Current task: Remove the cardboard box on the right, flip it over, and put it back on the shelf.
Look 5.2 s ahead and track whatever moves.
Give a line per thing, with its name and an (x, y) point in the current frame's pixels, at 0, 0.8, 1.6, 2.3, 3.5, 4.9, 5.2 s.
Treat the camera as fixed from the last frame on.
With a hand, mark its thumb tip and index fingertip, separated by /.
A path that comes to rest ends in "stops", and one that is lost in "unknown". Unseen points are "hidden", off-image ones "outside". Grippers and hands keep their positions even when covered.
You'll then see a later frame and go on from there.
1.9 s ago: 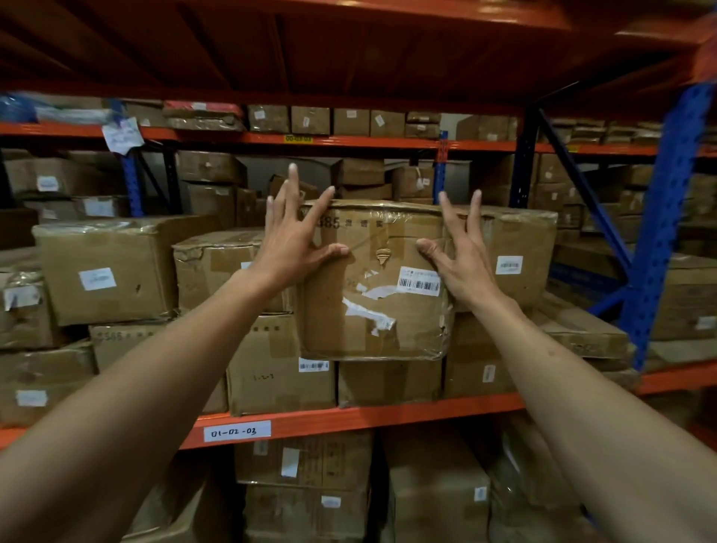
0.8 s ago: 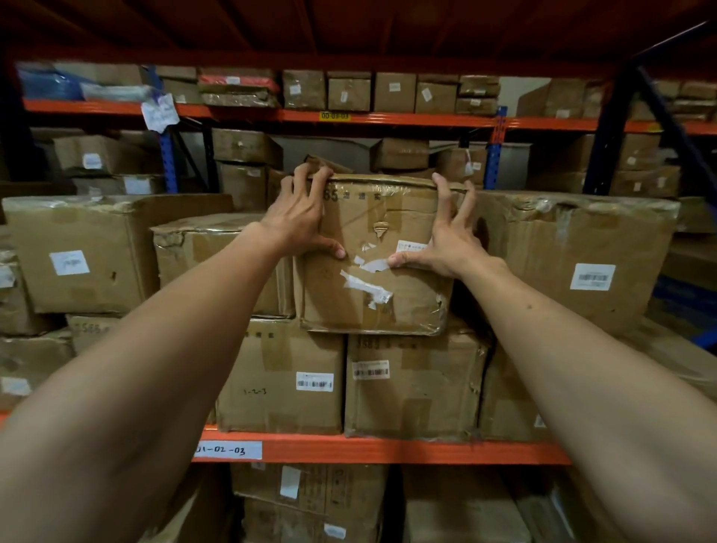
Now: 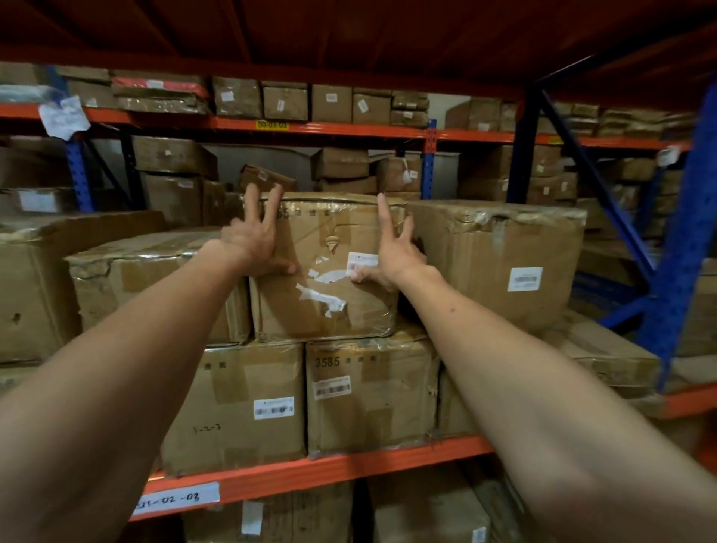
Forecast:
cardboard box marked 3585 with torn white labels: (327, 266) (366, 255) stops
cardboard box with barcode label and scuffed corner: (504, 263) (504, 263) (539, 281) (588, 292) (562, 271) (714, 203) (686, 245)
left hand: (295, 267)/(278, 184) (440, 253)/(394, 277) (464, 297)/(470, 313) (519, 361)/(484, 352) (463, 308)/(468, 280) outside outside
right hand: (351, 274)/(383, 193) (505, 203)/(513, 145) (569, 233)/(553, 206) (609, 224)/(590, 152) (680, 166)/(570, 186) outside outside

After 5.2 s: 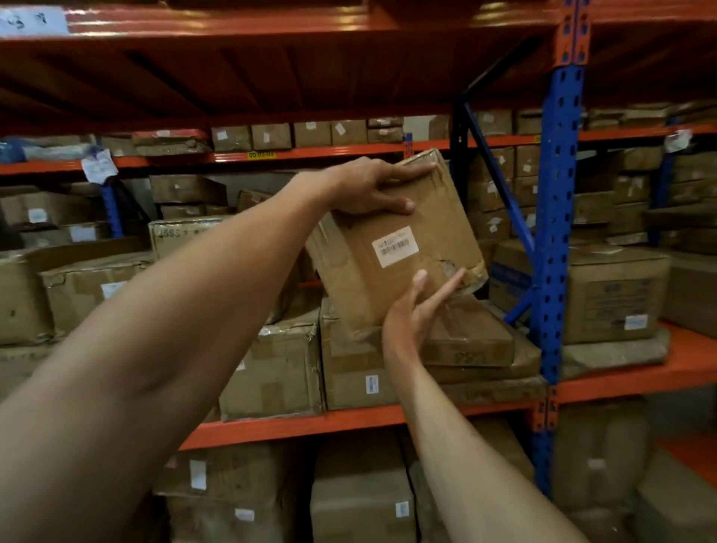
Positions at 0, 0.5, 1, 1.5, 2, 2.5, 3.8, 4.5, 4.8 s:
cardboard box with barcode label and scuffed corner: (394, 243) (355, 283) (354, 285) (324, 273) (327, 266) stops
flat cardboard box marked 7688: (468, 334) (468, 334) (468, 334) (468, 334) (468, 334) (468, 334) (458, 326) (463, 313) (476, 303)
left hand: (412, 206)/(430, 163) (370, 264)/(399, 237) (345, 296)/(370, 228) (298, 278)/(341, 225) (307, 277)/(321, 210) (310, 291)/(307, 223) (436, 333)/(425, 358) (458, 287)/(423, 299) (501, 289)/(463, 265)
right hand: (424, 273)/(468, 269) (347, 332)/(384, 319) (380, 315)/(427, 250) (348, 285)/(361, 223) (347, 279)/(362, 221) (347, 283)/(338, 229) (497, 362)/(495, 320) (485, 277)/(481, 296) (482, 236)/(482, 261)

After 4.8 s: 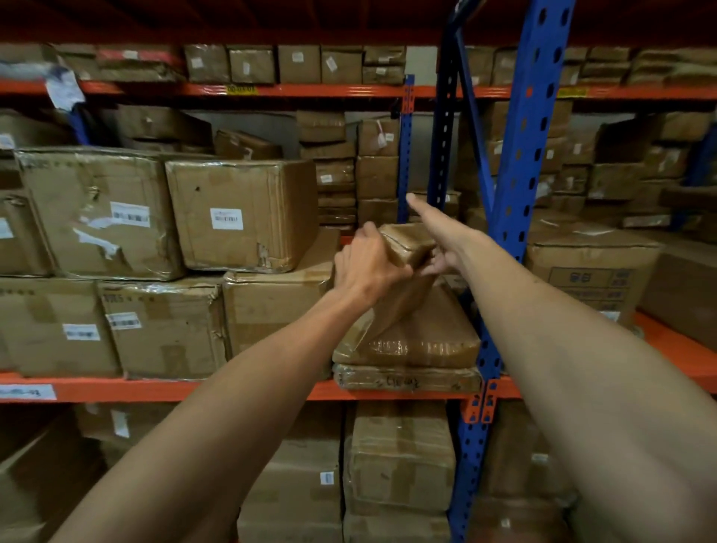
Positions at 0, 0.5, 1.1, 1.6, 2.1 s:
flat cardboard box marked 7688: (394, 280) (403, 263) (394, 295) (385, 306) (380, 296)
left hand: (413, 267)/(375, 233) (349, 234)/(353, 278) (360, 281)/(338, 284) (349, 354)/(357, 300) (337, 323)/(352, 296)
right hand: (402, 196)/(413, 230) (439, 220)/(441, 230) (433, 287)/(426, 297) (399, 331)/(402, 297) (390, 316)/(392, 300)

